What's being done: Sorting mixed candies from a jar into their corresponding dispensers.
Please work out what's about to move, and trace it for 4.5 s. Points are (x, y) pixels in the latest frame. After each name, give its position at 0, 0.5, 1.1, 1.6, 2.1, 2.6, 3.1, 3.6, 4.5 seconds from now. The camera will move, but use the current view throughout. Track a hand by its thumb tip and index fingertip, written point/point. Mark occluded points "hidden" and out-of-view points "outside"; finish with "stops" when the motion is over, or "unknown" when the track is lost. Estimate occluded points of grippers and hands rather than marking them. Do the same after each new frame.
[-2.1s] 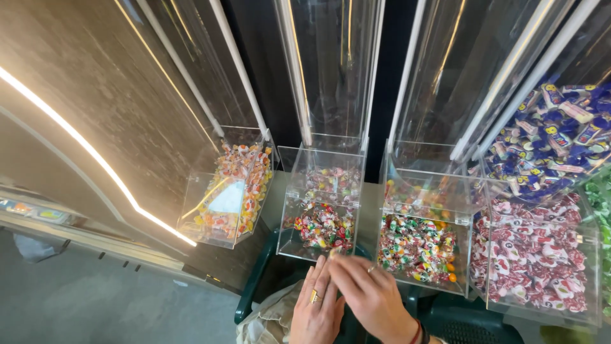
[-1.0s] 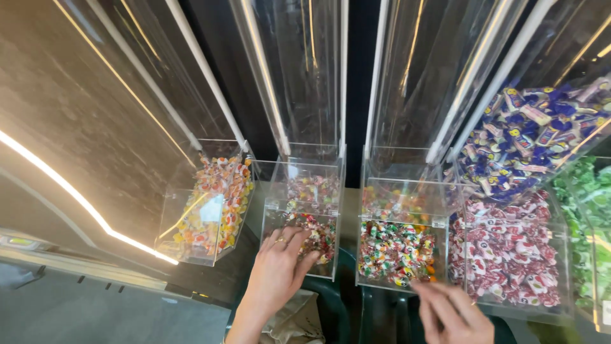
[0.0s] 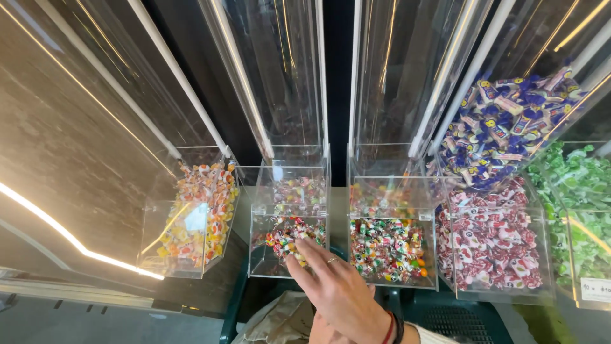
left hand: (367, 312)/(371, 293) (369, 279)/(370, 268) (363, 273)/(368, 258) (338, 277)/(339, 259) (358, 302)/(366, 283) (352, 309)/(356, 287) (359, 295)/(367, 279) (385, 266)/(384, 259) (288, 261)/(288, 259)
right hand: (309, 281)/(294, 254) (404, 325)/(398, 313) (402, 304)/(401, 294) (402, 287)/(394, 269) (396, 295)/(395, 274) (328, 294)/(312, 264) (382, 280)/(384, 270) (418, 292)/(421, 282) (420, 298)/(421, 284)

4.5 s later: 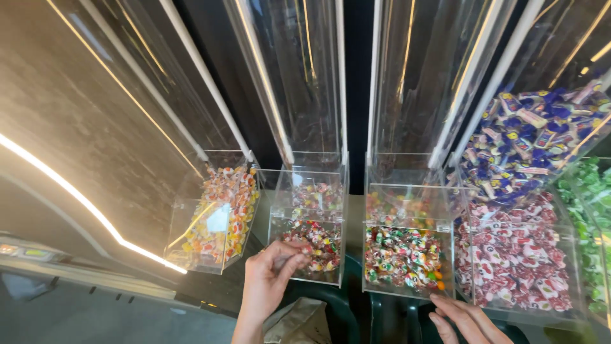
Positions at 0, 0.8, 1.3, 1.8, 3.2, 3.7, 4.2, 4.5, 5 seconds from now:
small red and white wrapped candy: hidden hidden hidden hidden (401, 276) (395, 260) hidden hidden hidden
left hand: (304, 260)/(304, 259) (391, 294)/(399, 276) (369, 318)/(379, 295) unknown
right hand: (435, 312)/(437, 298) (436, 306)/(431, 288) (406, 270)/(410, 260) (320, 306)/(310, 288) (402, 288)/(409, 278) (400, 269)/(402, 258) (326, 274)/(310, 246) (397, 267)/(398, 243) (400, 266)/(401, 258)

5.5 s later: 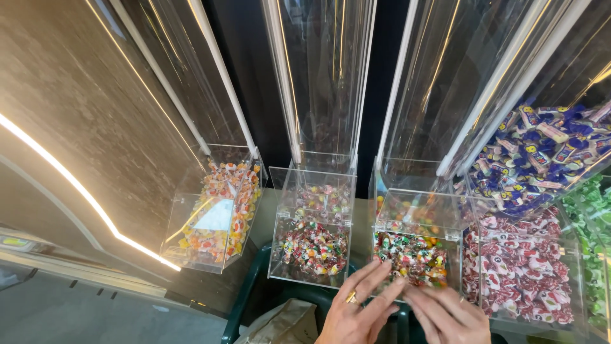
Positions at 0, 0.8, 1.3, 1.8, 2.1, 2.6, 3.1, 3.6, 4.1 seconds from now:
left hand: (392, 307)/(398, 284) (332, 270)/(331, 257) (330, 258)/(323, 221) (395, 272)/(391, 267) (396, 271)/(391, 267) (305, 271)/(305, 257) (333, 306)/(331, 281) (323, 308)/(319, 289) (321, 312)/(317, 290)
right hand: (413, 298)/(411, 285) (410, 301)/(413, 290) (412, 302)/(414, 290) (413, 302)/(412, 289) (414, 303)/(413, 293) (418, 291)/(415, 275) (400, 267)/(385, 245) (327, 294)/(319, 278) (304, 261)/(305, 255)

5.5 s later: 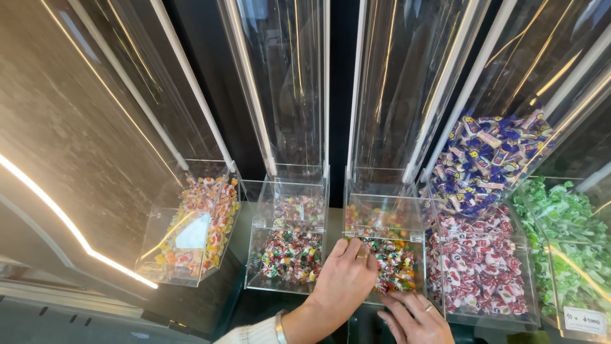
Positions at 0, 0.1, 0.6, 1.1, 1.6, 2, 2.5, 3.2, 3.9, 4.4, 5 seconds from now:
left hand: (361, 273)/(359, 265) (355, 281)/(359, 269) (294, 298)/(285, 266) (304, 292)/(296, 259) (296, 305)/(289, 281) (294, 304)/(286, 282) (320, 295)/(320, 275) (369, 268)/(366, 263) (281, 281)/(276, 260) (296, 302)/(299, 287) (296, 305)/(302, 286)
right hand: (382, 314)/(383, 297) (382, 314)/(383, 295) (386, 298)/(383, 282) (378, 271)/(371, 256) (388, 269)/(380, 254) (291, 278)/(283, 261) (360, 299)/(361, 285) (386, 310)/(388, 297) (389, 266)/(384, 235) (378, 259)/(381, 253) (362, 269)/(365, 267)

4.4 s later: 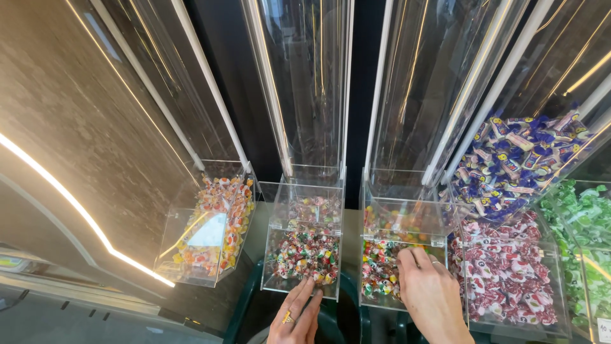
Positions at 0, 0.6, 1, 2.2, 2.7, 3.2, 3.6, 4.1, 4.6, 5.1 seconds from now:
small wrapped candy: hidden hidden hidden hidden hidden (407, 267) (366, 265) hidden hidden hidden
left hand: (316, 308)/(319, 294) (316, 312)/(322, 292) (318, 311)/(321, 292) (411, 272)/(410, 265) (403, 270)/(403, 262) (400, 268)/(402, 261) (357, 277)/(359, 264) (335, 302)/(337, 281) (327, 316)/(322, 293) (327, 316)/(323, 294)
right hand: (401, 267)/(404, 260) (386, 277)/(388, 274) (352, 284)/(355, 276) (409, 312)/(415, 300) (408, 313)/(414, 298) (403, 286)/(418, 252) (421, 285)/(432, 262) (399, 285)/(393, 267) (382, 281)/(379, 269) (333, 311)/(322, 289)

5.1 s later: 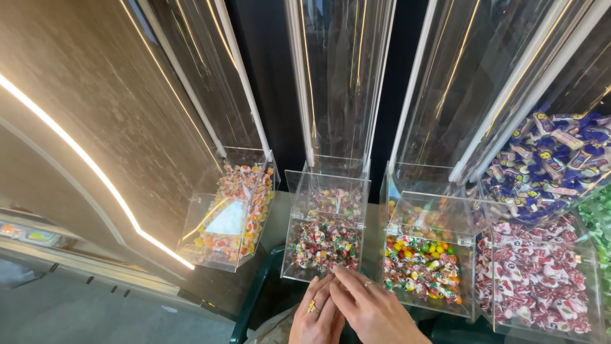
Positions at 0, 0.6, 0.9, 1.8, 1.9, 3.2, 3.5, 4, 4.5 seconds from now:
small wrapped candy: hidden hidden hidden hidden hidden hidden hidden (405, 261) (355, 270)
left hand: (343, 308)/(341, 286) (400, 288)/(400, 281) (406, 271)/(404, 268) (325, 288)/(332, 272) (337, 300)/(339, 287) (337, 268)/(335, 251) (359, 300)/(357, 283) (350, 301)/(356, 284) (349, 304)/(351, 288)
right hand: (350, 304)/(340, 281) (433, 303)/(431, 289) (431, 303)/(431, 292) (392, 262)/(401, 246) (395, 262)/(403, 247) (438, 288)/(434, 276) (407, 287)/(405, 269) (408, 268)/(411, 259) (359, 292)/(362, 272)

